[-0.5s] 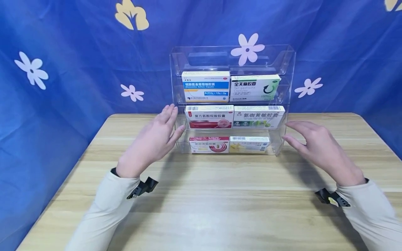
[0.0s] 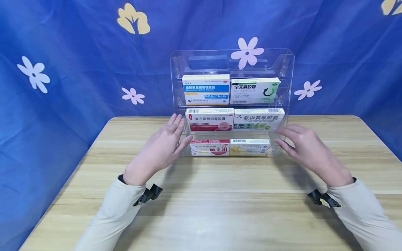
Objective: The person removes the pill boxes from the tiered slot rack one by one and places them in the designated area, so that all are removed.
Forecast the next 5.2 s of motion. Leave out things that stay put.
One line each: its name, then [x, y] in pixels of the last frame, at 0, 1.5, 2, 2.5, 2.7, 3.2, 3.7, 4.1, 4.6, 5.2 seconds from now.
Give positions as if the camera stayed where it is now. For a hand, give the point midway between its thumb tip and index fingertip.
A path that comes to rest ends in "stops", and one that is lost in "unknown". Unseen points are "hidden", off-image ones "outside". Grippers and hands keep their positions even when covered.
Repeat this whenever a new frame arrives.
yellow and white pill box: [250, 148] [249, 148] [250, 147] [259, 142] [259, 138] [258, 133] [258, 131] [256, 132] [255, 139] [252, 148]
right hand: [265, 137] [252, 144] [254, 143] [263, 135] [266, 131] [267, 130] [268, 127] [266, 130] [265, 136] [261, 142]

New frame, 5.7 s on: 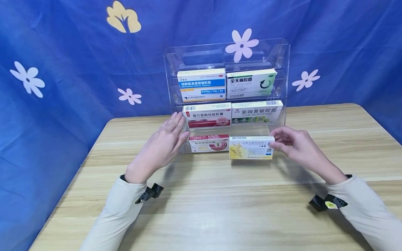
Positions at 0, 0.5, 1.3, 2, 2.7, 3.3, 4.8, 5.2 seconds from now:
yellow and white pill box: [251, 149] [252, 152] [252, 156] [252, 159] stops
right hand: [260, 143] [260, 146] [260, 150] [259, 152] [259, 153] [260, 152] [256, 151] [252, 159]

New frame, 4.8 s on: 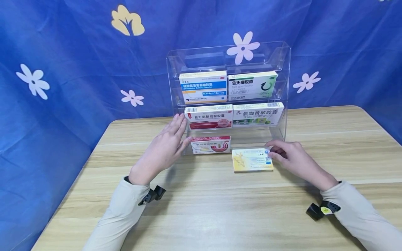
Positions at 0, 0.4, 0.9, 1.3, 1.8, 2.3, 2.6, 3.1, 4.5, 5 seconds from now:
white pill box with red ring design: [210, 145] [210, 145] [210, 145] [210, 145] [210, 145] [211, 146] [210, 146] [211, 145] [209, 136] [210, 136]
right hand: [257, 152] [253, 160] [252, 163] [250, 163] [222, 140] [216, 143] [215, 145] [217, 144] [218, 133] [218, 134]

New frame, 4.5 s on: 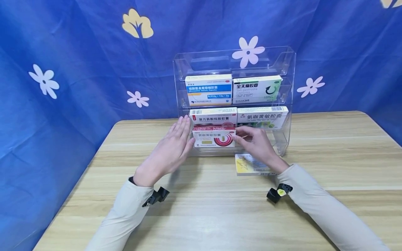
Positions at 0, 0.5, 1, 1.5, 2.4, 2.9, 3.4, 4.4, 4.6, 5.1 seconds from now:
white pill box with red ring design: [214, 137] [214, 138] [214, 139] [216, 143] [218, 154] [218, 156] [217, 160] [216, 161] [216, 162] [214, 165]
right hand: [222, 135] [222, 136] [221, 137] [223, 140] [223, 150] [224, 153] [221, 155] [223, 159] [224, 159] [222, 155]

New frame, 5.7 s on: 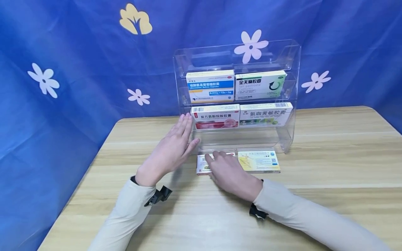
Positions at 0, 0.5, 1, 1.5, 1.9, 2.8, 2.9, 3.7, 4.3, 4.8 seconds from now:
right hand: [199, 167] [203, 167] [204, 169] [222, 143] [263, 112] [270, 109] [268, 108] [275, 111] [275, 109] [275, 103]

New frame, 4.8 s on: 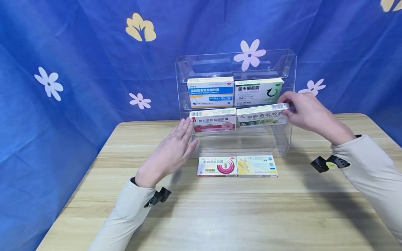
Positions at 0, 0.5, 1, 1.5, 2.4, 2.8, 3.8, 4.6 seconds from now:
white pill box with green picture strip: [263, 116] [263, 114] [265, 106] [266, 102] [267, 105] [271, 109] [268, 130] [266, 154]
right hand: [272, 108] [276, 107] [279, 98] [281, 94] [282, 99] [286, 99] [286, 121] [283, 146]

